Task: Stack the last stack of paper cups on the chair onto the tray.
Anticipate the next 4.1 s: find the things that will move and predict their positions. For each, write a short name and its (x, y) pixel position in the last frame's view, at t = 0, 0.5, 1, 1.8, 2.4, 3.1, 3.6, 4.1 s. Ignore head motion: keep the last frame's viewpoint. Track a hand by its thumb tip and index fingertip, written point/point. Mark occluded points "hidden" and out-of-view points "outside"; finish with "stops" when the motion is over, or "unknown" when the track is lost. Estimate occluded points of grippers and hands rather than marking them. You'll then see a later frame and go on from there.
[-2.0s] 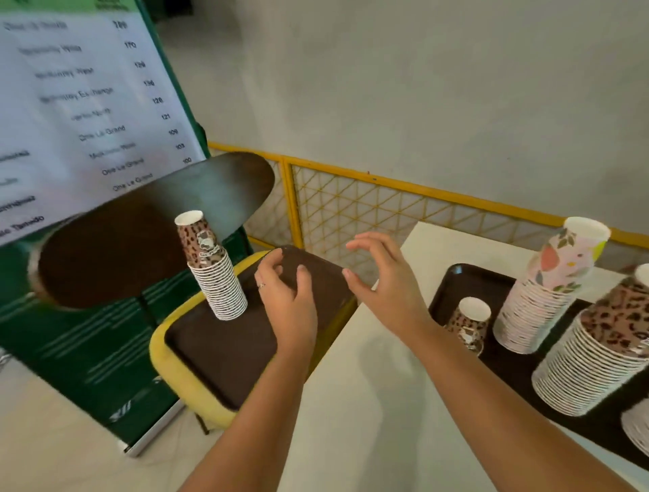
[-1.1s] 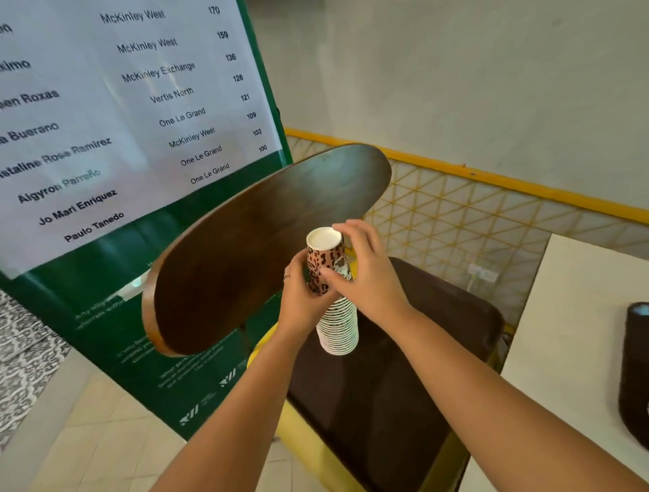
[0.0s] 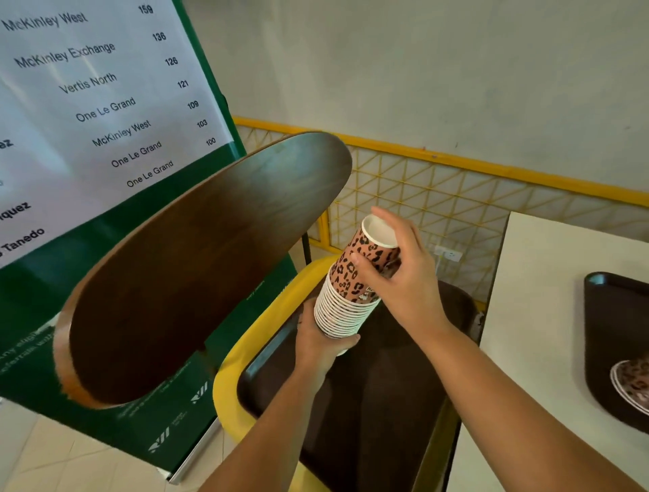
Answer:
leopard-print paper cup stack: (357, 282) (559, 322) outside outside outside outside outside outside
left hand: (363, 341)/(328, 297) (521, 395)/(473, 323) outside/(639, 395) outside outside outside/(612, 382) outside/(631, 383) outside/(633, 388)
right hand: (354, 255)/(372, 207) (553, 274)/(627, 195) outside outside outside outside outside outside

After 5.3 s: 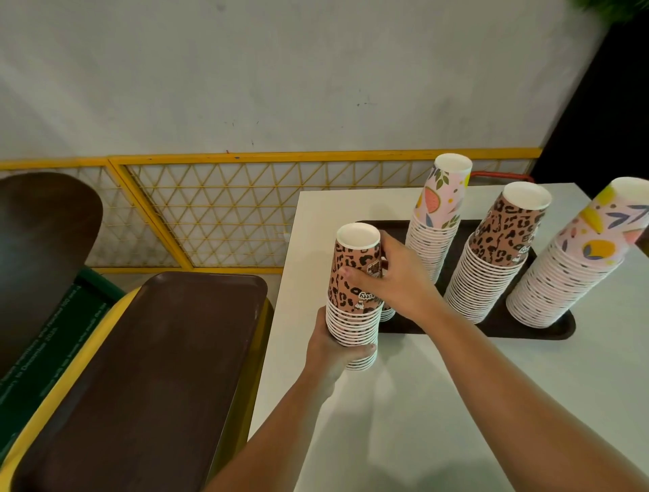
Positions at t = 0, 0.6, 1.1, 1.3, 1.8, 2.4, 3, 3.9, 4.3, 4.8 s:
left hand: (380, 353)/(346, 306) (373, 351)/(341, 306) (374, 349)/(340, 306) (378, 350)/(343, 304) (386, 353)/(354, 306) (387, 350)/(353, 301) (387, 349)/(353, 301) (384, 350)/(351, 301) (377, 352)/(343, 307) (367, 344)/(335, 302)
right hand: (340, 268)/(354, 231) (400, 182)/(421, 172) (378, 237)/(403, 214) (363, 240)/(376, 212) (353, 259)/(364, 224) (349, 256)/(358, 218) (350, 249)/(363, 213) (359, 235)/(370, 203) (424, 182)/(424, 177) (389, 218)/(419, 193)

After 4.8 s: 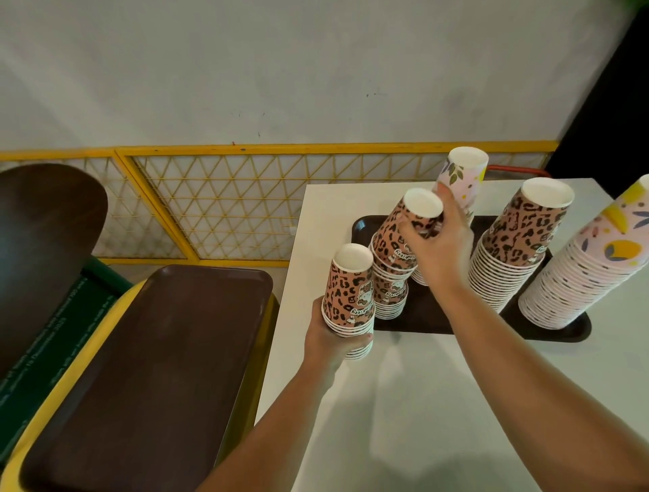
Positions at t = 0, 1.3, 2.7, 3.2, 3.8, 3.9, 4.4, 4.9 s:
leopard-print paper cup stack: (350, 300) (355, 307) (363, 313) (357, 301) (363, 294) (366, 295) (368, 313) (364, 301)
left hand: (374, 343)/(342, 299) (382, 345)/(348, 301) (390, 338)/(354, 295) (381, 335)/(346, 294) (389, 329)/(354, 289) (393, 328)/(357, 287) (395, 341)/(359, 296) (386, 336)/(353, 296)
right hand: (400, 214)/(431, 188) (396, 185)/(422, 160) (363, 242)/(387, 204) (391, 192)/(422, 164) (349, 275)/(381, 223) (345, 289)/(372, 240) (366, 239)/(392, 199) (391, 194)/(424, 165)

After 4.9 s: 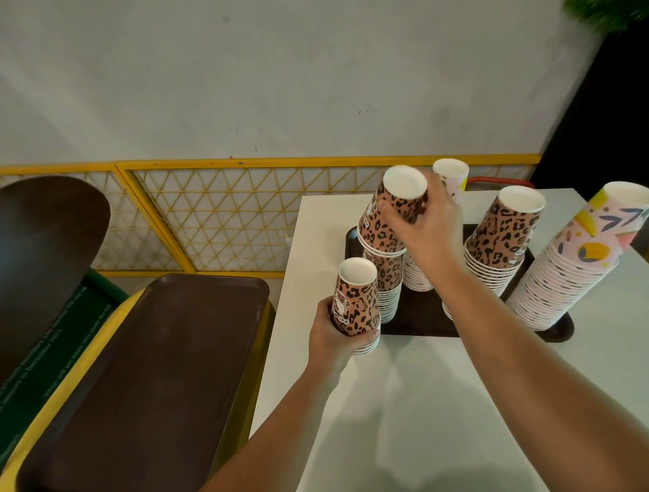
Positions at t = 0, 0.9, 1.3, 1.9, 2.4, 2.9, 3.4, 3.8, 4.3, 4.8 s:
leopard-print paper cup stack: (357, 303) (367, 287) (363, 305) (358, 296) (369, 287) (372, 307) (364, 292) (388, 269) (407, 179) (391, 227)
left hand: (378, 337)/(346, 299) (395, 328)/(357, 284) (388, 336)/(354, 296) (381, 333)/(348, 294) (394, 325)/(359, 283) (399, 341)/(358, 288) (388, 334)/(351, 287) (409, 306)/(365, 252) (371, 204)/(344, 183) (379, 241)/(357, 224)
right hand: (379, 201)/(408, 175) (347, 284)/(370, 238) (363, 211)/(397, 172) (369, 228)/(406, 187) (349, 296)/(375, 242) (375, 236)/(407, 191) (371, 220)/(400, 180) (366, 277)/(392, 206) (385, 171)/(420, 131) (369, 233)/(394, 192)

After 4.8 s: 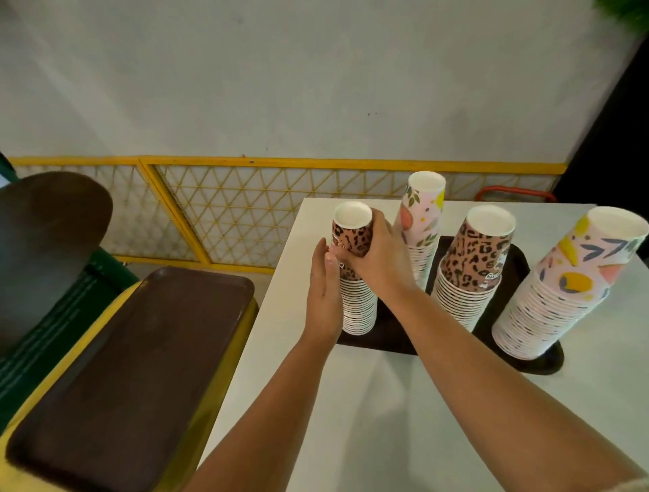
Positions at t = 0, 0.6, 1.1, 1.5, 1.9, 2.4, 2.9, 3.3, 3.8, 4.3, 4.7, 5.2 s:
leopard-print paper cup stack: (353, 240) (354, 249) (353, 227) (354, 207) stops
leopard-print paper cup stack: (471, 272) (469, 274) (435, 276) (401, 270) (380, 259) (375, 258) (393, 249) (409, 235) stops
pink fruit-print cup stack with green leaves: (419, 228) (419, 228) (419, 228) (419, 228) (419, 228) (410, 222) (466, 239) (474, 245) (466, 249) (469, 232) (468, 203) (470, 195)
pink fruit-print cup stack with blue leaves: (566, 284) (566, 284) (566, 284) (566, 284) (566, 284) (566, 284) (566, 284) (566, 284) (566, 284) (540, 246) (526, 206) (526, 198)
short leopard-print paper cup stack: (358, 312) (357, 309) (355, 290) (355, 272) stops
left hand: (333, 255)/(324, 234) (378, 287)/(341, 243) (370, 266)/(340, 227) (368, 245)/(342, 210) (365, 256)/(335, 233) (396, 287)/(360, 245) (411, 275)/(377, 234) (427, 259)/(392, 226) (463, 330)/(428, 293) (478, 293)/(441, 265) (477, 259)/(441, 236) (474, 253)/(439, 231)
right hand: (331, 245)/(363, 204) (437, 287)/(520, 250) (402, 304)/(454, 270) (370, 298)/(414, 264) (355, 288)/(397, 257) (388, 241)/(426, 207) (436, 251)/(482, 230) (441, 253)/(490, 230) (519, 338)/(589, 330) (500, 299)/(537, 273) (497, 260)/(526, 232) (496, 257)/(530, 228)

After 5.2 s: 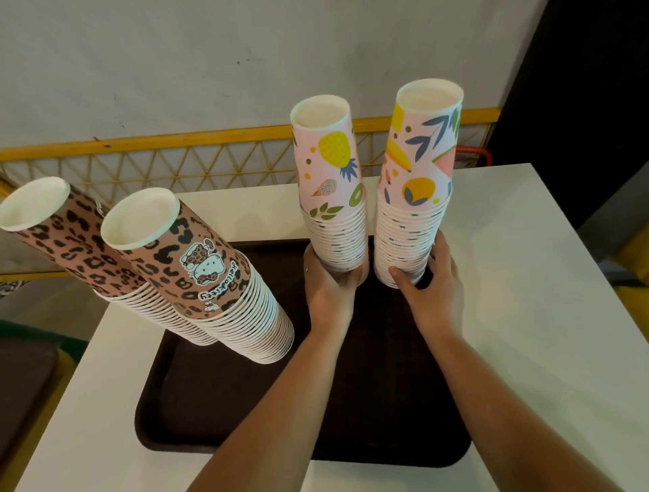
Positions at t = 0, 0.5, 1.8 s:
leopard-print paper cup stack: (83, 246) hidden (143, 189)
leopard-print paper cup stack: (208, 278) (208, 278) (247, 203)
pink fruit-print cup stack with blue leaves: (417, 185) (411, 198) (411, 198)
short leopard-print paper cup stack: (182, 323) (182, 323) (219, 270)
left hand: (362, 268)/(316, 238) (322, 357)/(315, 335) (223, 269)/(183, 233)
right hand: (391, 271)/(433, 225) (383, 281)/(433, 251) (261, 279)/(296, 247)

